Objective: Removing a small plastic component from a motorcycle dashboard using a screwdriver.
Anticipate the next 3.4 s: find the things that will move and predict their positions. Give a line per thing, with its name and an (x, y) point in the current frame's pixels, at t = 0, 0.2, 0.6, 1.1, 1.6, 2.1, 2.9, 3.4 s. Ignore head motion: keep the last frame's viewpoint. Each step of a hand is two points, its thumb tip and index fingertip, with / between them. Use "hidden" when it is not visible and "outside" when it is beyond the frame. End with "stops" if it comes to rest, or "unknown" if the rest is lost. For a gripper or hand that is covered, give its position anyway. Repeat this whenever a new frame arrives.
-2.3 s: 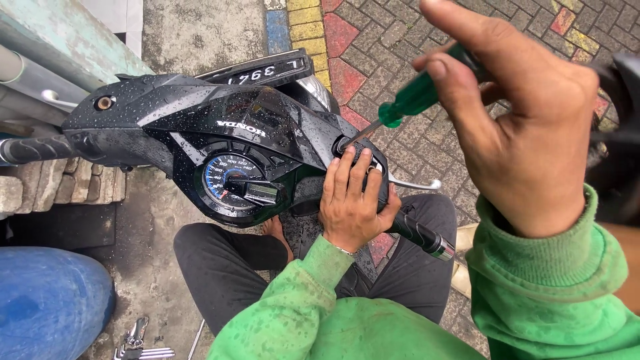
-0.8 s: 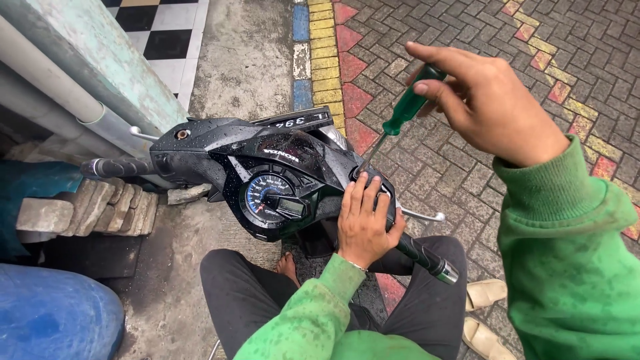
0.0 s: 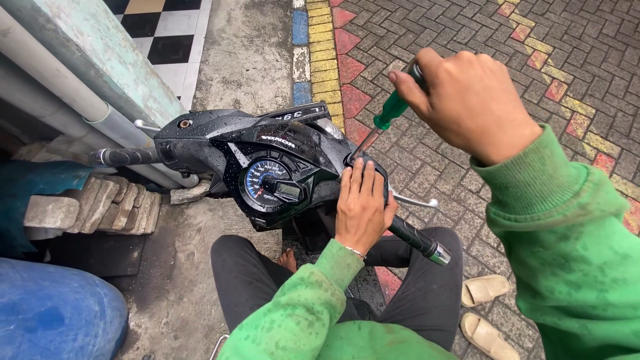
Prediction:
green-handled screwdriver: (387, 114) (386, 117) (380, 120) (371, 124) (382, 118) stops
left hand: (390, 192)/(379, 173) (388, 198)/(374, 161) stops
right hand: (394, 76)/(436, 85) (394, 73)/(431, 83) (404, 80)/(405, 36) (365, 94)/(374, 57) (390, 79)/(406, 56) (391, 86)/(413, 79) (381, 89)/(385, 66) (379, 89)/(384, 59)

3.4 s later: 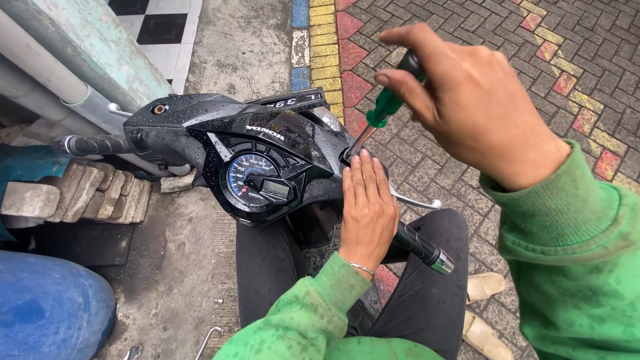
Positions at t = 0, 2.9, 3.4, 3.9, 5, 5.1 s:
green-handled screwdriver: (380, 114) (382, 109) (385, 108) (388, 107) (372, 97) (376, 104)
left hand: (391, 194)/(376, 159) (339, 149)/(357, 147) (351, 162)/(354, 148) (352, 163)/(356, 148) (350, 161)/(355, 145) (341, 154)/(358, 142)
right hand: (381, 77)/(388, 39) (382, 77)/(409, 66) unknown

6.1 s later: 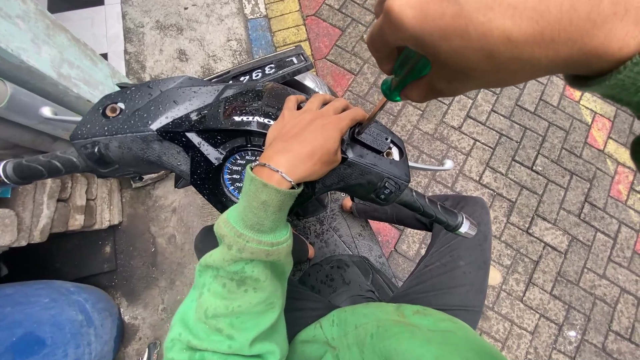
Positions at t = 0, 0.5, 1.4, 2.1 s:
right hand: (418, 95)/(413, 66) (409, 94)/(413, 59) (406, 99)/(421, 65) (419, 109)/(443, 90)

